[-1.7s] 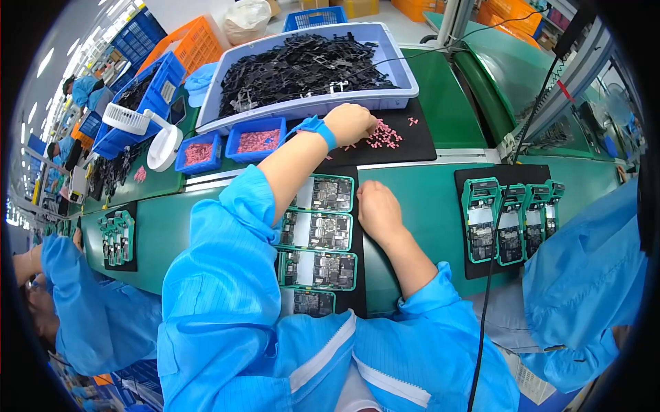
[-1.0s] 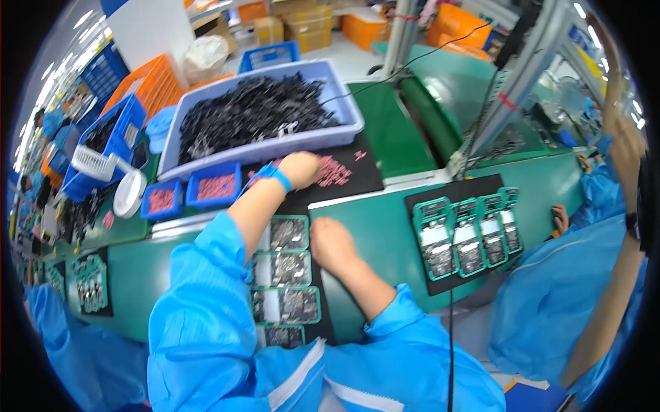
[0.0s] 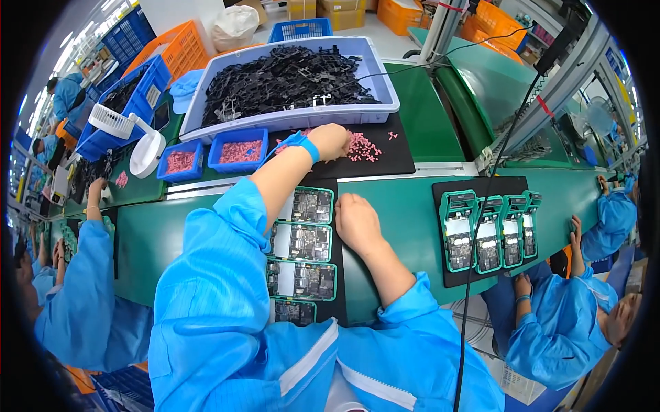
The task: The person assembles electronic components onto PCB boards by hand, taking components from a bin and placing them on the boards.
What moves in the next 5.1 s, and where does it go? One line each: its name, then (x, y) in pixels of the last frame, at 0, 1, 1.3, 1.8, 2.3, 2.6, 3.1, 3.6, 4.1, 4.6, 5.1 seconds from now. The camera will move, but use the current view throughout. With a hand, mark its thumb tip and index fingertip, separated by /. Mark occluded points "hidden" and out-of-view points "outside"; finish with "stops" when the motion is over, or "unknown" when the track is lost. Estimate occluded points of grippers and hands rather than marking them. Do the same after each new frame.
black tray of four green phone housings: (304, 255) (304, 255) (304, 255) (304, 255) (304, 255) (304, 255) (304, 255) (304, 255) (284, 259) (288, 255) (293, 256)
left hand: (340, 155)/(341, 154) (326, 185)/(325, 182) (317, 259)/(313, 257) (315, 260)/(312, 258) (315, 271)/(312, 268) (311, 269)/(311, 266) (277, 241)/(277, 236) (247, 243)/(241, 214) (224, 281)/(228, 247) (218, 250)/(230, 227) (230, 188)/(232, 187)
right hand: (340, 208)/(343, 206) (341, 204)/(343, 204) (343, 201)/(344, 201) (344, 208)/(346, 208) (327, 290)/(329, 289) (309, 299)/(312, 298) (314, 303)/(312, 300) (326, 281)/(319, 276) (331, 226)/(342, 203) (351, 199)/(351, 188) (340, 192)/(342, 183)

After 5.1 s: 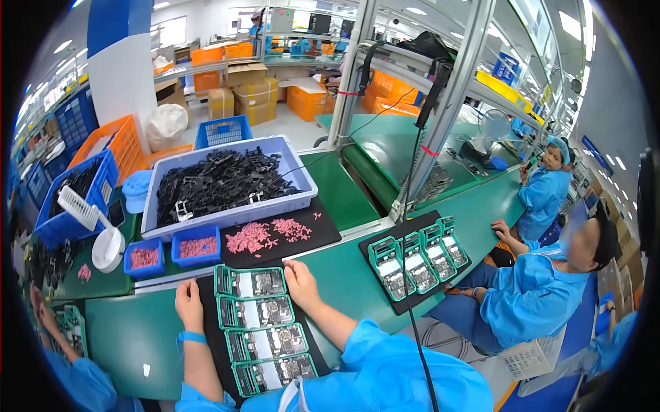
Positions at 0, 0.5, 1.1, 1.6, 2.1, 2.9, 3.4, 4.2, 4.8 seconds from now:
black tray of four green phone housings: (263, 330) (260, 330) (260, 330) (260, 330) (260, 330) (260, 330) (260, 330) (290, 315) (385, 275)
black tray of four green phone housings: (416, 260) (416, 260) (416, 260) (416, 260) (434, 248) (465, 230) stops
left hand: (192, 283)/(193, 282) (195, 288)/(195, 287) (192, 286)/(191, 284) (192, 288)/(191, 286) (194, 290)/(193, 287) (197, 289)/(195, 287) (197, 289)/(195, 290) (182, 285)/(181, 285) (150, 288)/(150, 290)
right hand: (287, 269)/(286, 263) (284, 269)/(285, 263) (352, 267)/(341, 266) (386, 279)/(371, 272) (407, 264)/(403, 262) (373, 244)/(368, 246) (285, 267)/(285, 270) (354, 271)/(347, 271) (440, 291)/(433, 288)

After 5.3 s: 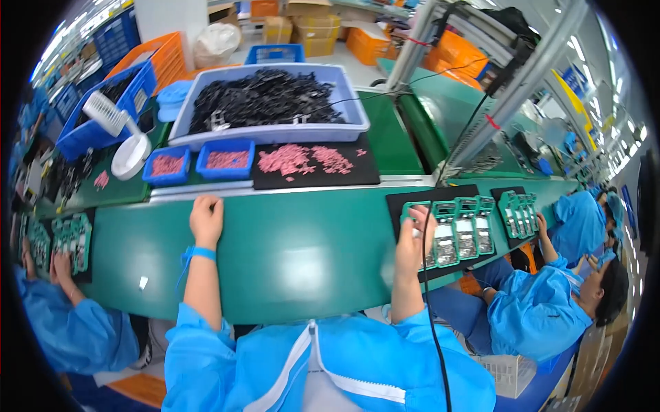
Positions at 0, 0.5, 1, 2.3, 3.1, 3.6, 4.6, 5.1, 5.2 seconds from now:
left hand: (219, 201)/(217, 203) (228, 207)/(227, 208) (325, 173)/(323, 174) (314, 235)/(314, 235) (311, 231)/(309, 231) (323, 215)/(320, 216) stops
right hand: (408, 222)/(414, 211) (326, 175)/(327, 171) (357, 174)/(359, 172) (344, 176)/(345, 177) (332, 212)/(331, 209) (334, 200)/(336, 201) (348, 197)/(350, 196) (342, 197)/(344, 195) (342, 196)/(344, 194)

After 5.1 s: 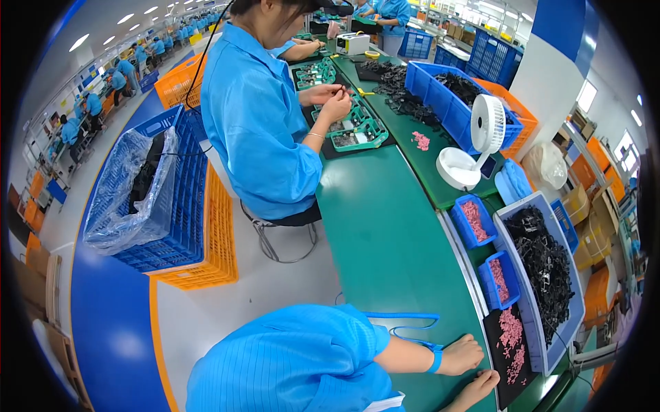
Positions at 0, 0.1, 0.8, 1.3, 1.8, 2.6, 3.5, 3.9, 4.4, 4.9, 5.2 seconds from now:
black tray of four green phone housings: (351, 124) (351, 124) (351, 124) (351, 124) (351, 124) (351, 124) (393, 230) (416, 308) (425, 357) stops
left hand: (472, 365)/(470, 365) (473, 365)/(471, 364) (472, 364)/(471, 364) (475, 348)/(473, 348) (396, 322)/(395, 319) (362, 234)/(360, 231) (374, 183)/(370, 184) (344, 277)/(341, 279) (347, 399)/(346, 398) (333, 385)/(333, 384) (363, 352)/(365, 351)
right hand: (489, 372)/(491, 372) (490, 371)/(491, 371) (488, 369)/(486, 368) (489, 364)/(486, 366) (488, 362)/(484, 363) (486, 365)/(483, 366) (486, 364)/(484, 365) (474, 348)/(473, 348) (492, 345)/(493, 346) (485, 355)/(487, 352) (483, 354)/(486, 352)

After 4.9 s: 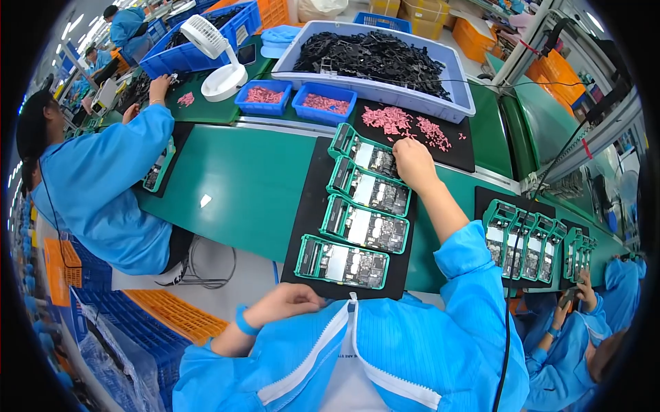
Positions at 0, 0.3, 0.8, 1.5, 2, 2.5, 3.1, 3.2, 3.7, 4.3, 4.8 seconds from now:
left hand: (316, 306)/(318, 306) (251, 268)/(249, 265) (385, 180)/(383, 178) (385, 182)/(382, 181) (381, 192)/(379, 190) (361, 181)/(360, 176) (413, 136)/(410, 132) (414, 135)/(411, 132) (411, 143)/(410, 143) (384, 215)/(379, 212) (382, 220)/(379, 218)
right hand: (399, 155)/(398, 152) (397, 156)/(396, 153) (402, 163)/(395, 156) (407, 158)/(401, 151) (409, 154)/(404, 148) (427, 143)/(430, 146) (409, 179)/(408, 179) (410, 179)/(410, 180) (409, 179)/(410, 180) (412, 179)/(413, 179) (406, 220)/(408, 218)

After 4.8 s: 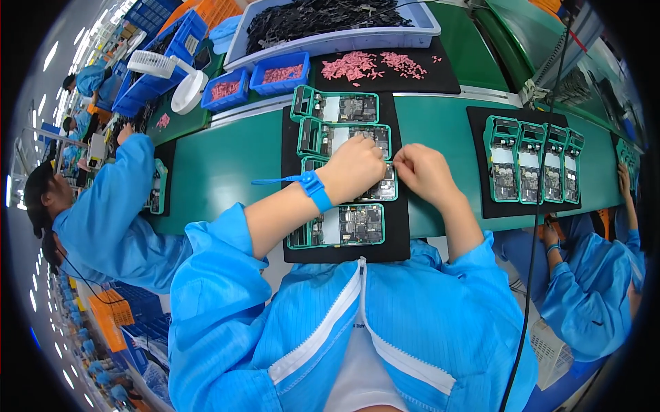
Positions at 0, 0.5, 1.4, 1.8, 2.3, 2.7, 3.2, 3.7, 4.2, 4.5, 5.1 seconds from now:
left hand: (371, 172)/(368, 171) (366, 177)/(365, 175) (350, 85)/(351, 82) (352, 87)/(350, 87) (350, 88)/(350, 86) (360, 122)/(357, 120) (352, 114)/(350, 114) (350, 114)/(350, 113) (346, 115)/(350, 114) (346, 122)/(357, 120) (299, 91)/(303, 84)
right hand: (398, 165)/(401, 163) (372, 213)/(374, 210) (382, 114)/(383, 112) (366, 86)/(370, 85) (398, 119)/(402, 121) (400, 131)/(402, 131) (396, 132)/(399, 131) (396, 132)/(400, 131) (395, 132)/(399, 131) (397, 132)/(400, 132) (379, 149)/(380, 147)

